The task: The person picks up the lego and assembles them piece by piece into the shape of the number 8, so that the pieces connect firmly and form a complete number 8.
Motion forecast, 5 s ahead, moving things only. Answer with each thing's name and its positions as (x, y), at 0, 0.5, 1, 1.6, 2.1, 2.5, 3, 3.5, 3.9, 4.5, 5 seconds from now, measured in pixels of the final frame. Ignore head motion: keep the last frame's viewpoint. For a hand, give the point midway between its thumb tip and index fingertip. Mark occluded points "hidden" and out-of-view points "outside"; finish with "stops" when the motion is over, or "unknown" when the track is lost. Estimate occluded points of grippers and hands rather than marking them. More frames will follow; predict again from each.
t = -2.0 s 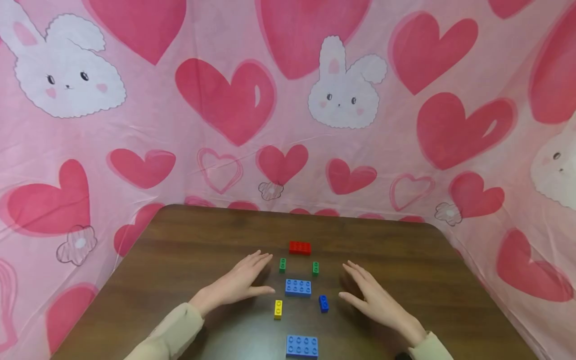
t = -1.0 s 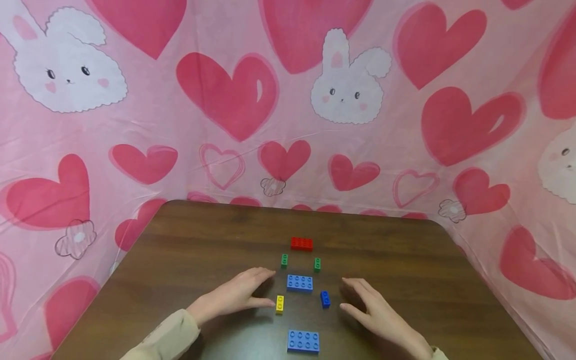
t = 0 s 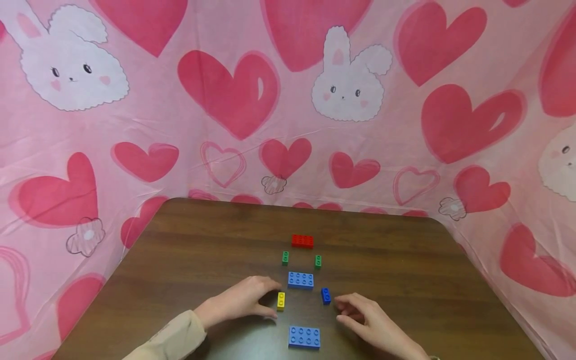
small yellow brick: (281, 301) (281, 301) (281, 301) (281, 301) (281, 304) (286, 310) (289, 316) (290, 320) (291, 322) (293, 324) (295, 325)
left hand: (280, 306) (282, 308) (282, 308) (282, 308) (283, 310) (287, 317) (290, 324) (291, 327) (291, 329) (292, 332) (297, 332)
right hand: (336, 315) (330, 323) (323, 330) (315, 338) (315, 341) (315, 344) (314, 341) (314, 339) stops

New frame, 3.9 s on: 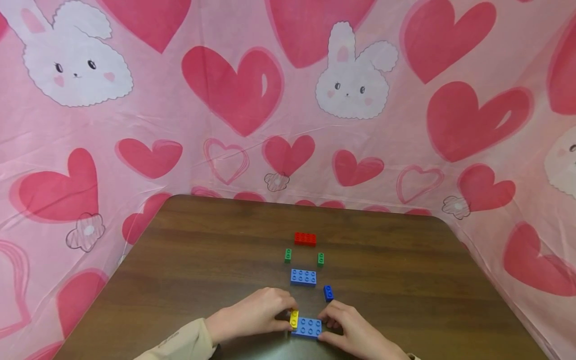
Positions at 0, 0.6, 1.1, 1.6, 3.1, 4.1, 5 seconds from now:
right hand: (316, 335) (317, 334) (316, 334) (316, 333) (316, 332) (319, 325) (331, 298)

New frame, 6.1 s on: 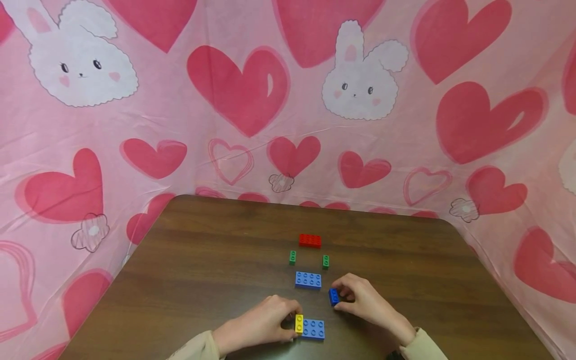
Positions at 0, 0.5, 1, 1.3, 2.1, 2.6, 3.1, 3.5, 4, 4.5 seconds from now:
small dark blue brick: (335, 297) (334, 298) (333, 299) (332, 301) (330, 308) (328, 313) (328, 317) (327, 320) (325, 324) (324, 327)
right hand: (333, 302) (333, 303) (333, 304) (332, 306) (329, 312) (328, 318) (327, 323) (326, 326) (324, 330) (322, 332)

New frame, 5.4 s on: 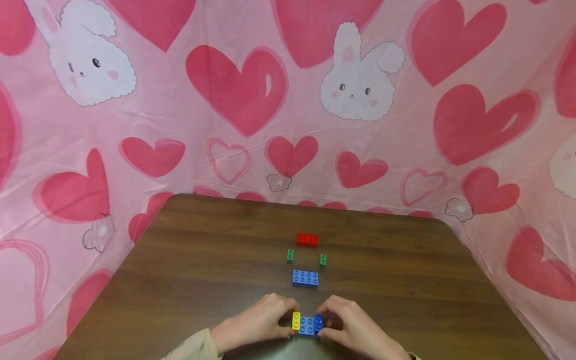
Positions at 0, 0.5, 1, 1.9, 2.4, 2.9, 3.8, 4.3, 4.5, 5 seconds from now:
left hand: (298, 330) (298, 331) (298, 331) (298, 331) (298, 332) (298, 332) (293, 305) (293, 290) (294, 287) (297, 283)

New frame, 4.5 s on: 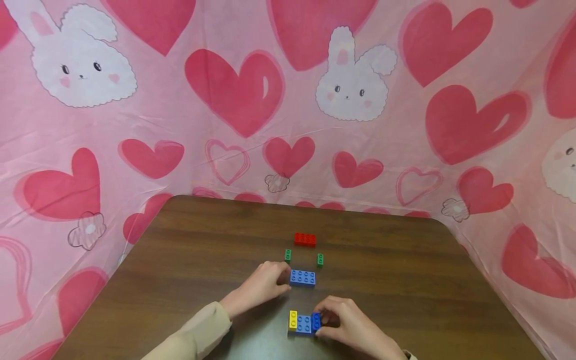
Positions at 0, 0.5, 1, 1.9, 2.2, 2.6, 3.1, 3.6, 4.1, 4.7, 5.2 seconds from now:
light blue 2x4 brick: (302, 278) (302, 278) (303, 278) (304, 279) (305, 279) (304, 280) (305, 282) (303, 282) (301, 283) (300, 285) (304, 289)

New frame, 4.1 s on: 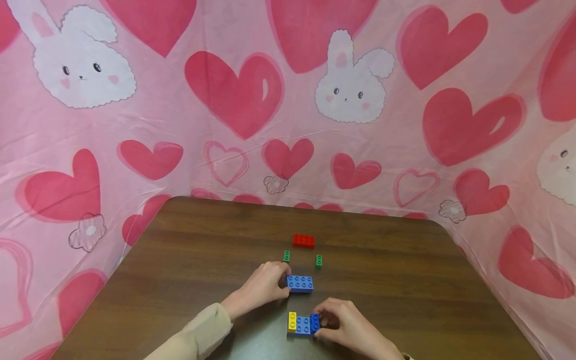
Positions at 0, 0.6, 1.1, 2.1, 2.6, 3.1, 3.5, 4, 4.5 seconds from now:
light blue 2x4 brick: (300, 284) (299, 286) (303, 290) (305, 308) (305, 313) (305, 316) (306, 319) stops
left hand: (291, 286) (290, 290) (292, 295) (292, 313) (293, 317) (293, 321) (293, 323) (295, 323) (296, 327)

